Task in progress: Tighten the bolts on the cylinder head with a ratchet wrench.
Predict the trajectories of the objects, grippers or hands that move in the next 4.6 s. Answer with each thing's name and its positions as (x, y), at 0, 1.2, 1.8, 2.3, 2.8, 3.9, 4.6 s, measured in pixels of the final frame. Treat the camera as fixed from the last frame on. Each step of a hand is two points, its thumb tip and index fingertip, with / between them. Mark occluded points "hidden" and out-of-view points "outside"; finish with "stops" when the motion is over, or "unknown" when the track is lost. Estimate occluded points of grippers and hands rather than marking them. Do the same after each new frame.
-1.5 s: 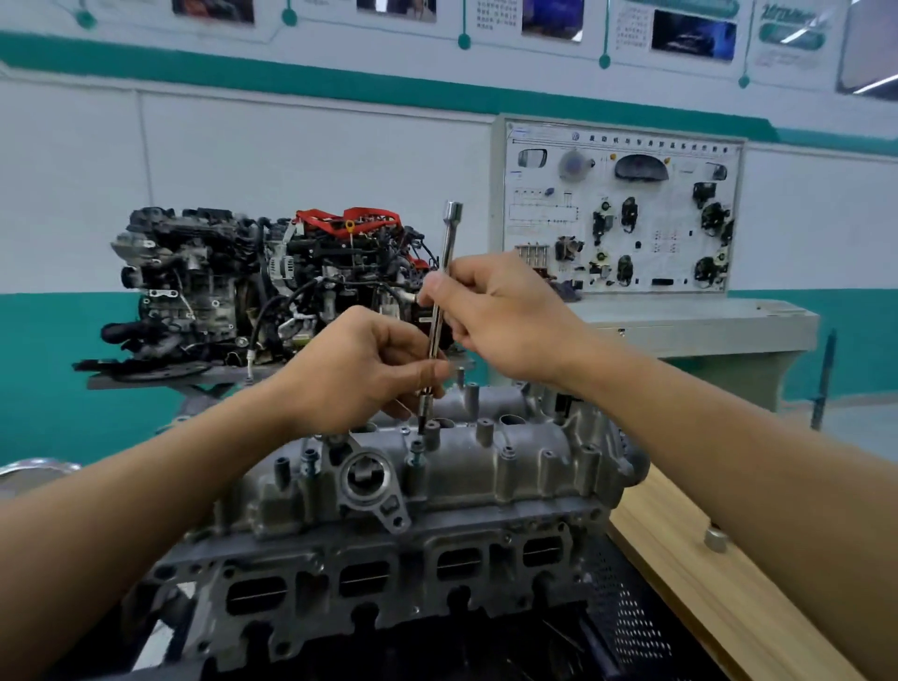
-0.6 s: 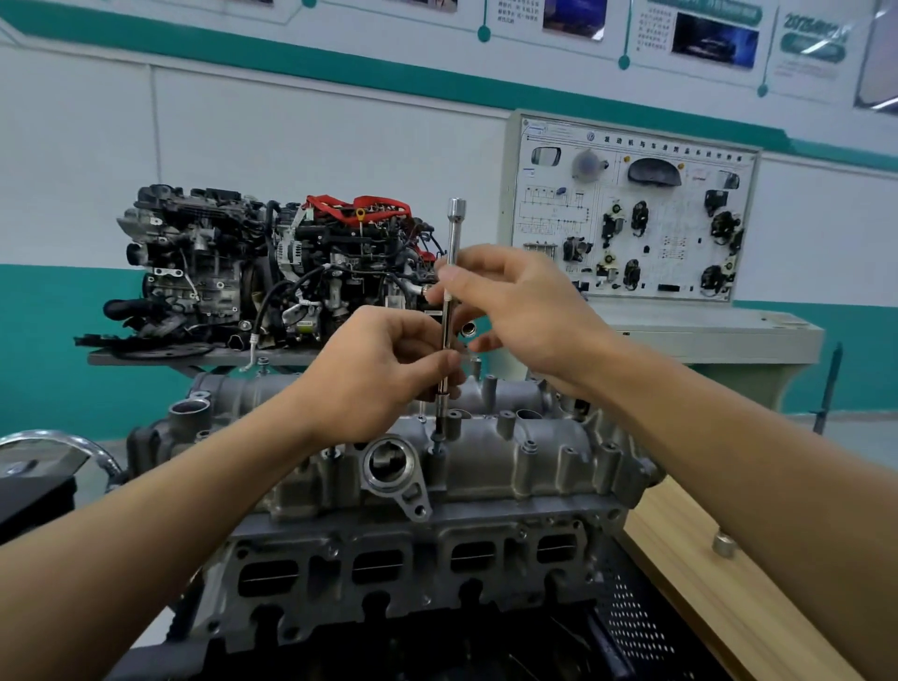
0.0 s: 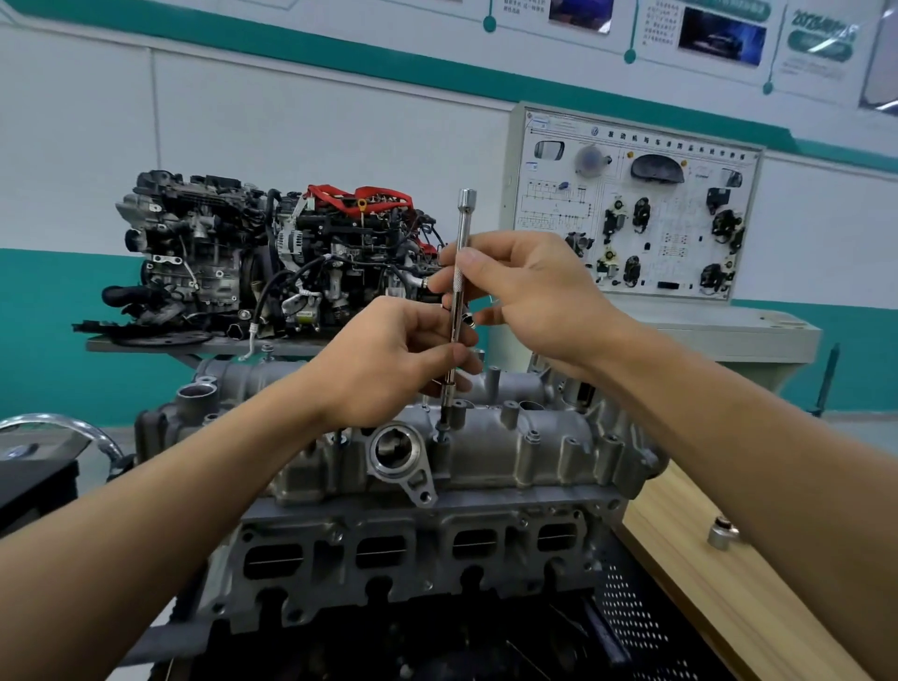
left hand: (461, 352)/(470, 354) (492, 351)/(481, 343) (475, 339)/(463, 352) (476, 350)/(456, 369) (479, 358)/(441, 376) (469, 354)/(446, 379) (473, 337)/(472, 360)
right hand: (455, 251)/(438, 266) (470, 268)/(471, 283) (446, 280)/(468, 297) (454, 276)/(464, 290) (436, 277)/(454, 285) (461, 265)/(436, 271) (476, 253)/(449, 288)

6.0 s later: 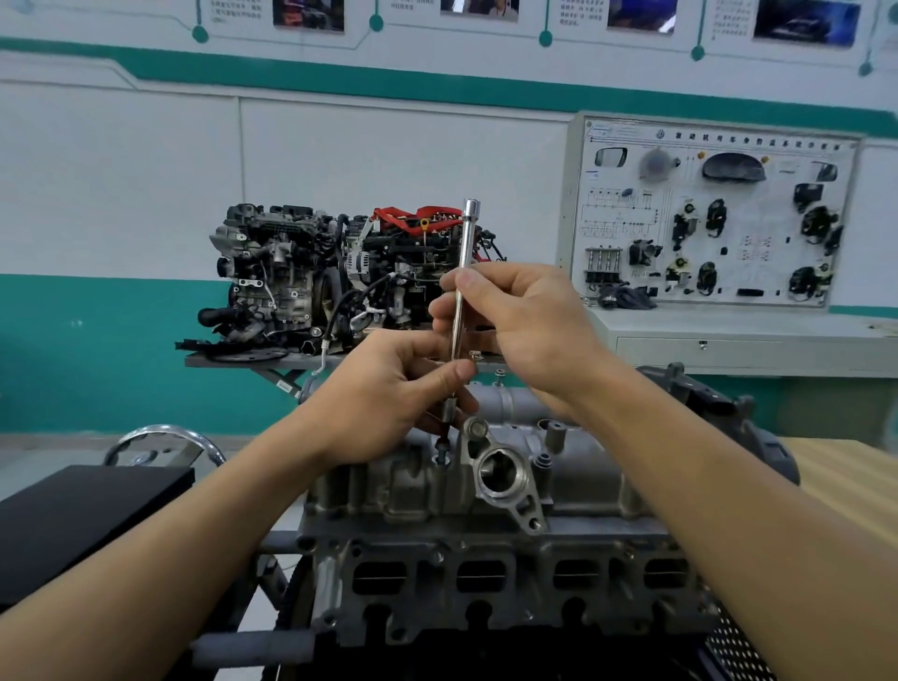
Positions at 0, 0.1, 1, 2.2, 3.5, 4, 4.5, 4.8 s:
chrome socket extension bar with bit: (457, 320) (458, 319) (446, 323) (446, 323) (452, 329) (451, 331) (439, 329) (443, 329)
left hand: (467, 366)/(473, 375) (472, 369)/(466, 386) (450, 351)/(468, 378) (454, 352)/(470, 374) (449, 357)/(467, 384) (450, 358)/(472, 381) (448, 360)/(456, 385) (448, 360)/(470, 384)
right hand: (460, 273)/(441, 289) (459, 274)/(438, 293) (445, 261)/(423, 283) (434, 269)/(438, 278) (440, 278)/(427, 315) (453, 290)/(433, 308) (431, 286)/(415, 306) (442, 291)/(433, 332)

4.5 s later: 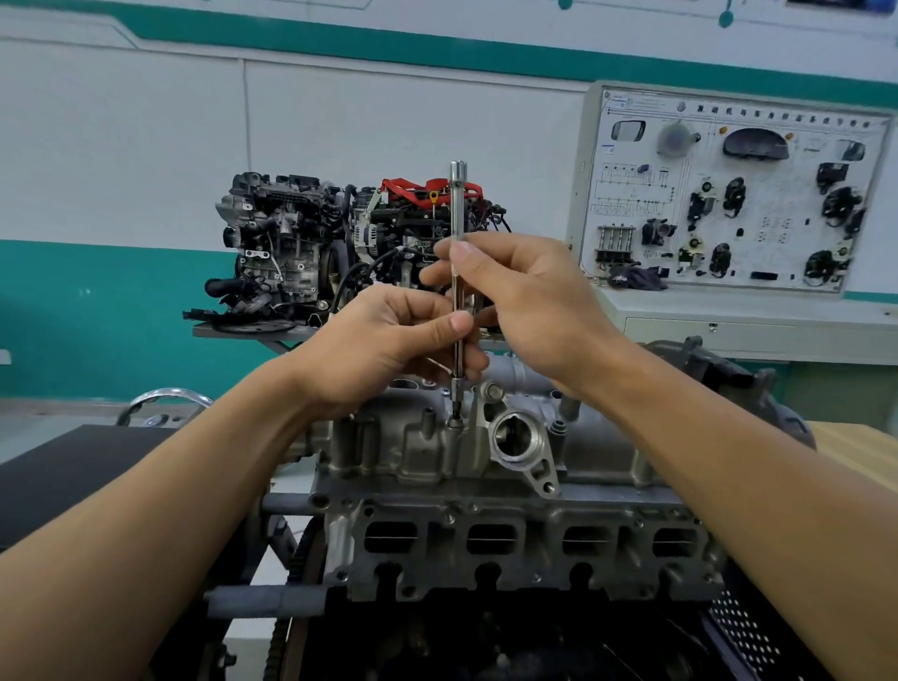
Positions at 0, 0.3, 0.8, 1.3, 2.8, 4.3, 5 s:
chrome socket extension bar with bit: (457, 289) (462, 290) (412, 221) (347, 270) (319, 263) (345, 267) (343, 272)
left hand: (466, 322)/(472, 349) (466, 322)/(487, 348) (421, 248)/(429, 281) (359, 328)/(367, 343) (341, 315)/(360, 342) (356, 325)/(356, 347) (342, 314)/(375, 340)
right hand: (451, 244)/(434, 265) (462, 250)/(451, 293) (402, 164)/(389, 208) (344, 211)/(324, 243) (326, 218)/(319, 239) (337, 248)/(336, 245) (355, 232)/(323, 241)

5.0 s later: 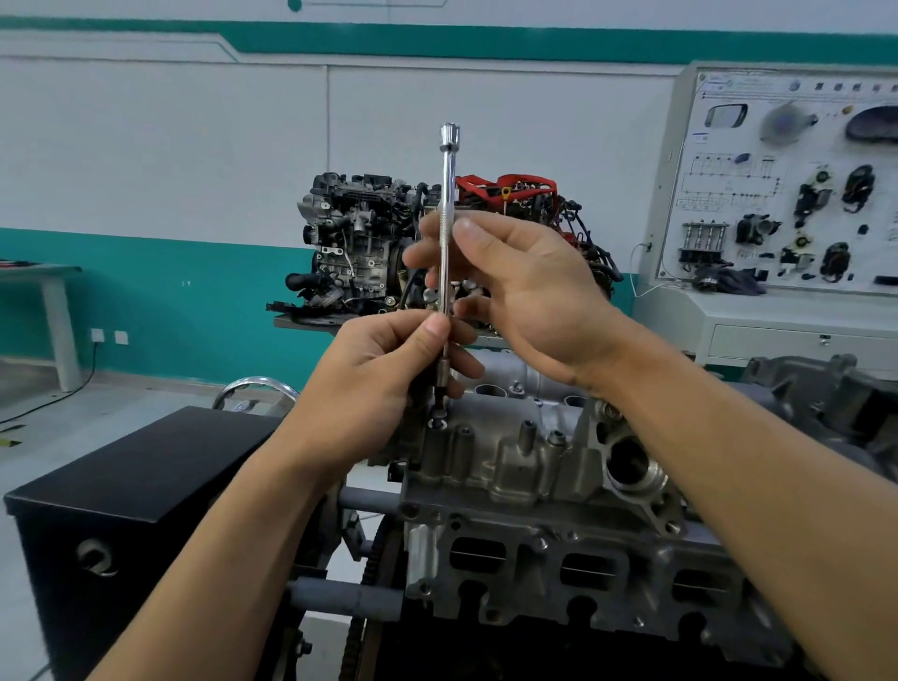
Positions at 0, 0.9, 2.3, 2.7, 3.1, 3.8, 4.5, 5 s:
chrome socket extension bar with bit: (445, 270) (449, 268) (444, 272) (452, 270) (449, 275) (443, 270) (455, 234) (455, 249)
left hand: (444, 314)/(473, 343) (445, 319)/(470, 346) (438, 320)/(472, 345) (452, 322)/(469, 350) (459, 313)/(473, 345) (448, 326)/(469, 349) (461, 259)/(469, 274) (464, 271)/(477, 274)
right hand: (459, 227)/(425, 237) (461, 213)/(426, 240) (459, 219)/(427, 229) (449, 236)/(441, 229) (450, 236)/(437, 258) (434, 230)/(429, 271) (451, 196)/(444, 228) (450, 209)/(445, 239)

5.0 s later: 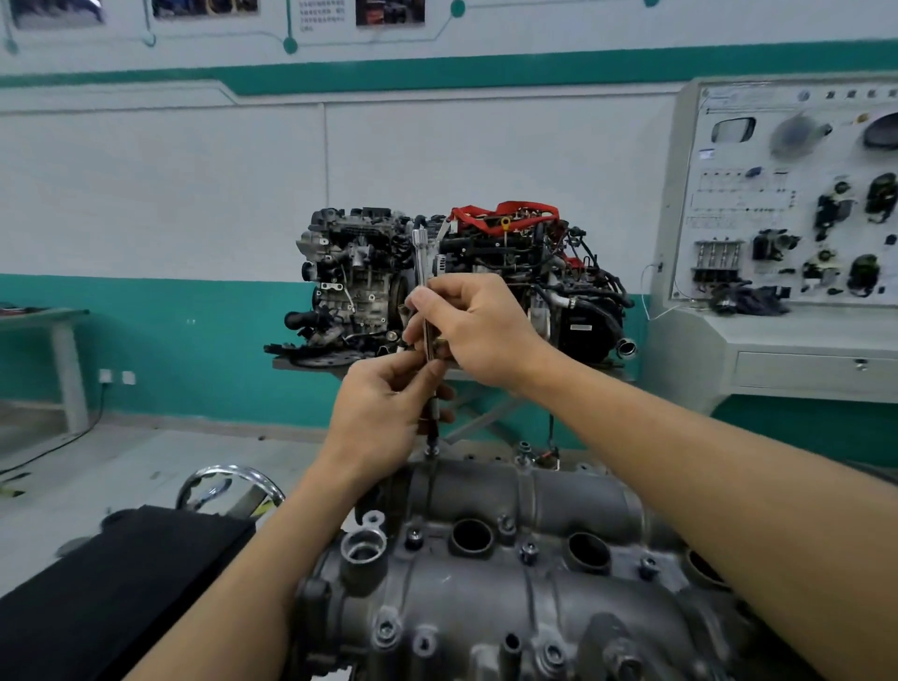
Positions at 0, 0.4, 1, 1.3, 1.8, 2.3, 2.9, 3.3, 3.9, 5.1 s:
chrome socket extension bar with bit: (427, 337) (439, 341) (437, 340) (435, 342) (445, 346) (437, 346) stops
left hand: (439, 362)/(455, 367) (446, 364)/(463, 370) (442, 363)/(459, 372) (442, 364)/(453, 371) (435, 363)/(458, 390) (444, 366)/(457, 390) (444, 370)/(461, 389) (444, 371)/(453, 390) (436, 365)/(453, 386) (452, 370)/(449, 383)
right hand: (419, 291)/(415, 324) (436, 298)/(422, 319) (441, 308)/(425, 315) (434, 314)/(424, 320) (451, 279)/(424, 295) (437, 285)/(417, 314) (439, 294)/(413, 319) (425, 296)/(414, 322) (440, 292)/(416, 315) (415, 321)/(446, 332)

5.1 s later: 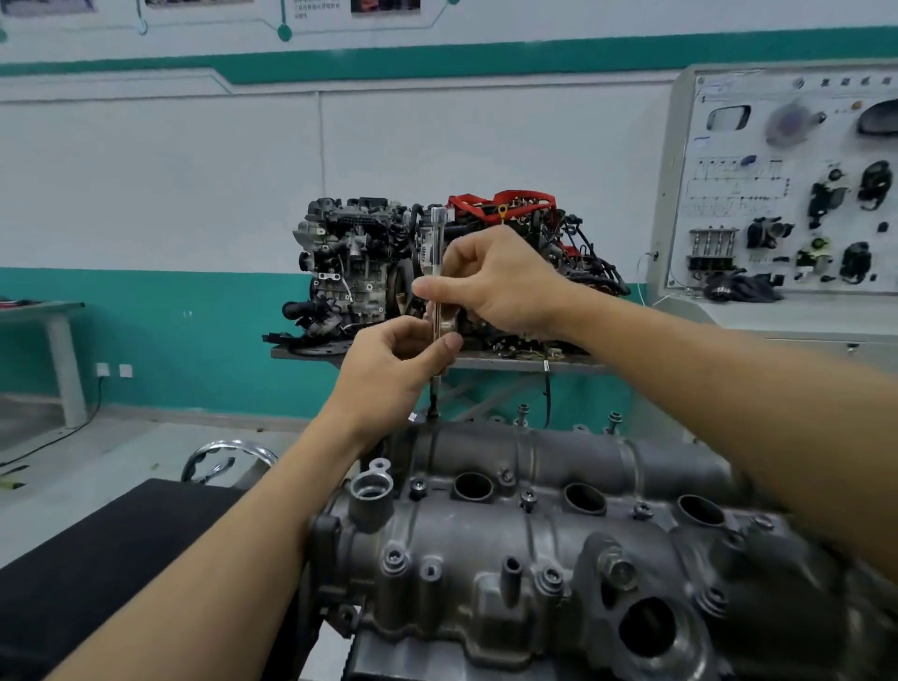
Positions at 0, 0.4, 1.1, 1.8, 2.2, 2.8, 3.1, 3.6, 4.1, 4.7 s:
chrome socket extension bar with bit: (435, 312) (441, 314) (445, 314) (436, 314) (436, 316) (442, 315) (427, 311) (496, 270) (538, 298) (535, 297)
left hand: (451, 335)/(449, 349) (442, 332)/(469, 335) (453, 331)/(451, 346) (456, 340)/(452, 353) (450, 330)/(450, 346) (453, 341)/(449, 357) (447, 345)/(450, 355) (516, 306)/(509, 320) (555, 340)/(534, 356) (551, 341)/(531, 352)
right hand: (416, 285)/(446, 297) (441, 271)/(431, 293) (432, 288)/(447, 300) (424, 287)/(429, 313) (416, 285)/(438, 316) (422, 280)/(438, 307) (408, 278)/(425, 305) (475, 228)/(483, 266) (522, 261)/(523, 295) (526, 259)/(521, 293)

